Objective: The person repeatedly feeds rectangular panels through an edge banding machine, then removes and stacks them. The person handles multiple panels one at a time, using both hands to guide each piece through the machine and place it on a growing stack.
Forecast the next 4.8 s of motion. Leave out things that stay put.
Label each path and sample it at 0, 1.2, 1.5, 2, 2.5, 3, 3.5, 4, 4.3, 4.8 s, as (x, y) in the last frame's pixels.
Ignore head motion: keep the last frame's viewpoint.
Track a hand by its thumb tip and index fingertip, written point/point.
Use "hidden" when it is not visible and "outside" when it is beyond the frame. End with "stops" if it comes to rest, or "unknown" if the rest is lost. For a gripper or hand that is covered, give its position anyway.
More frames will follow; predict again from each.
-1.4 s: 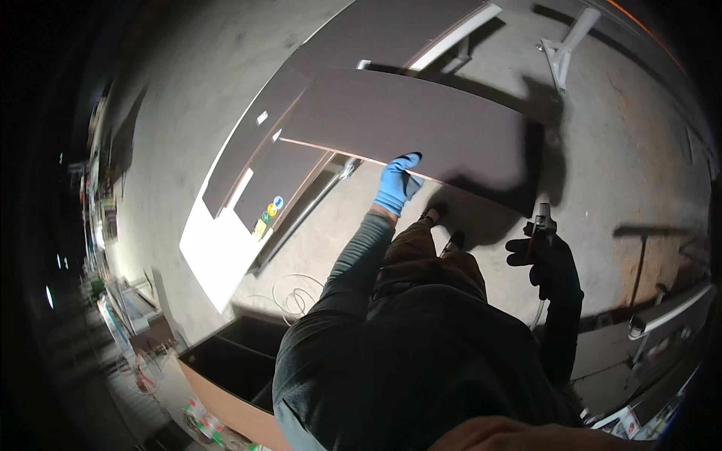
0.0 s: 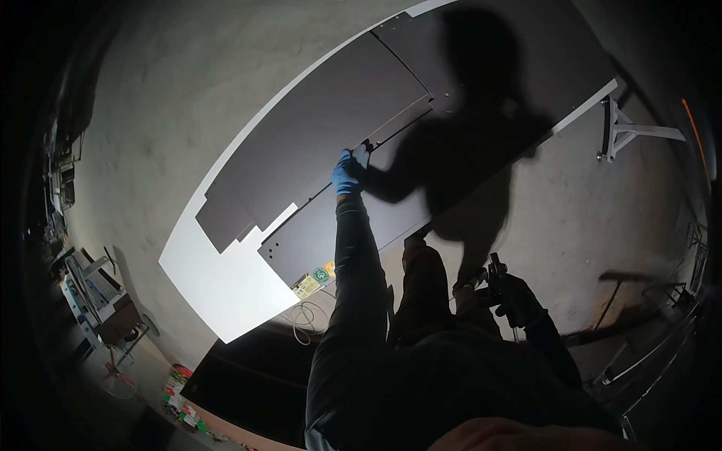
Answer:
black and orange air blow gun with hose: (498, 280) (570, 371) (566, 398) (593, 407) (586, 409) (592, 406) (589, 416) (596, 406) (606, 394) (571, 418)
wide dark grey panel: hidden (657, 396) (657, 396) (657, 396) (636, 410) (632, 418) (622, 419) (598, 414) (588, 416) (596, 412)
left hand: (357, 153)/(354, 156) (588, 278)/(586, 275) (600, 327)/(594, 326) (623, 365)/(617, 362) (626, 373)/(620, 375) (624, 379)/(616, 383) (597, 390)/(594, 392) (573, 397)/(573, 397) (569, 398)/(567, 399) (573, 395)/(576, 393)
right hand: (495, 281)/(486, 284) (575, 375)/(574, 366) (567, 400)/(565, 395) (594, 407)/(593, 405) (587, 412)/(586, 407) (592, 411)/(589, 407) (591, 415)/(591, 411) (595, 412)/(596, 402) (606, 400)/(605, 392) (571, 421)/(571, 414)

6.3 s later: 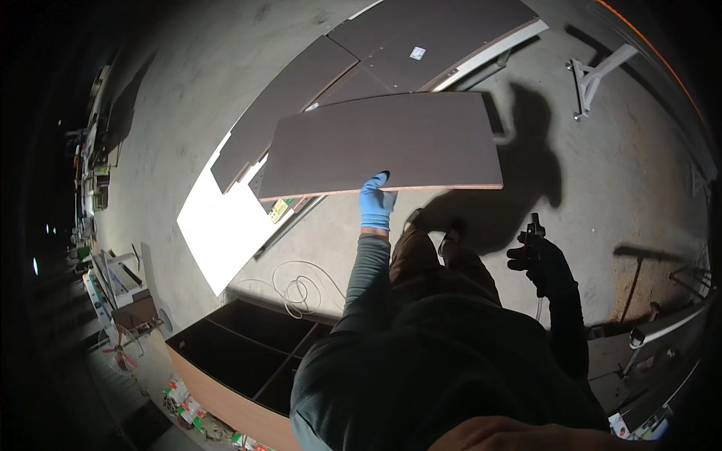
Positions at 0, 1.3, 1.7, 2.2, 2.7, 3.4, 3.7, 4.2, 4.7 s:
black and orange air blow gun with hose: (534, 237) (469, 211) (452, 185) (538, 235) (559, 369) (567, 393) (564, 400) (523, 403) (501, 413)
wide dark grey panel: (381, 142) (312, 139) (348, 144) stops
long grey panel with white label and drilled holes: hidden hidden hidden hidden (623, 418) (623, 418) (623, 418) (604, 430) (599, 423)
left hand: (380, 178)/(380, 171) (356, 171)/(369, 176) (361, 156)/(364, 149) (510, 136)/(515, 140) (595, 291)/(590, 297) (622, 368)/(616, 366) (630, 374)/(619, 370) (612, 393)/(606, 377) (588, 402)/(574, 398)
right hand: (532, 236)/(518, 244) (466, 207)/(463, 219) (447, 190)/(443, 194) (538, 234)/(522, 230) (568, 374)/(562, 363) (571, 394)/(571, 387) (567, 403)/(565, 399) (520, 412)/(521, 408) (501, 421)/(499, 412)

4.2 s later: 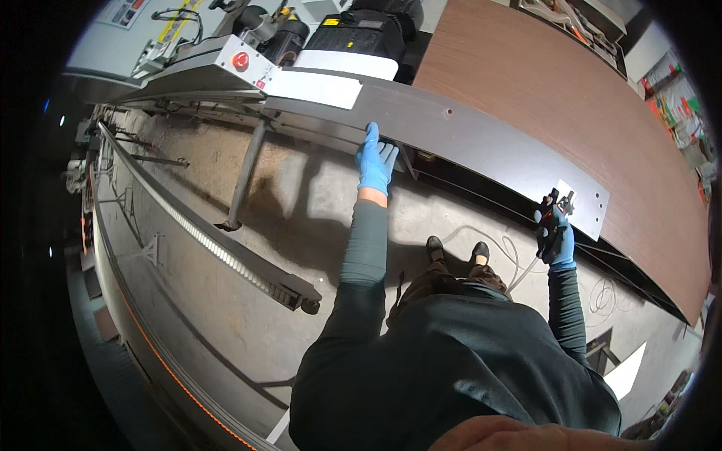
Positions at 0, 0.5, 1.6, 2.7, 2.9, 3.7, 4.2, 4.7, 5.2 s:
black and orange air blow gun with hose: (552, 216) (577, 219) (312, 284) (447, 316) (428, 336) (426, 365) (426, 368) (403, 428) outside
long grey panel with white label and drilled holes: (440, 124) (443, 131) (359, 315) (402, 423) (420, 441) outside (438, 450) outside outside
left hand: (373, 124)/(375, 134) (432, 134)/(443, 131) (435, 276)/(437, 265) (421, 415)/(418, 410) (441, 431)/(433, 427) (450, 446)/(447, 443) (449, 442)/(443, 439) (442, 448)/outside (443, 444)/outside
right hand: (558, 206)/(550, 200) (582, 211)/(575, 212) (316, 294)/(327, 276) (451, 324)/(455, 316) (433, 343)/(438, 335) (433, 370)/(437, 361) (428, 375)/(435, 363) (403, 431)/(411, 426) outside/(397, 449)

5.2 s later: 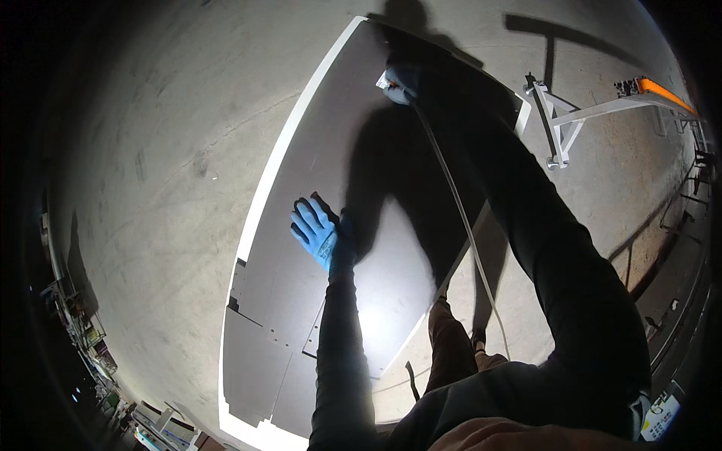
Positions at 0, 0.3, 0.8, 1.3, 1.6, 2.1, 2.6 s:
black and orange air blow gun with hose: (391, 85) (390, 98) (438, 122) (528, 371) (518, 409) outside (563, 447)
left hand: (342, 212)/(312, 197) (343, 212)/(313, 195) (272, 187)/(245, 179) (431, 170)/(431, 160) (564, 306)/(566, 303) (588, 384)/(583, 378) (603, 411)/(602, 401)
right hand: (375, 105)/(387, 112) (382, 105)/(394, 111) (430, 143)/(441, 143) (515, 370)/(516, 372) (517, 406)/(514, 400) (560, 447)/outside (561, 444)/(561, 449)

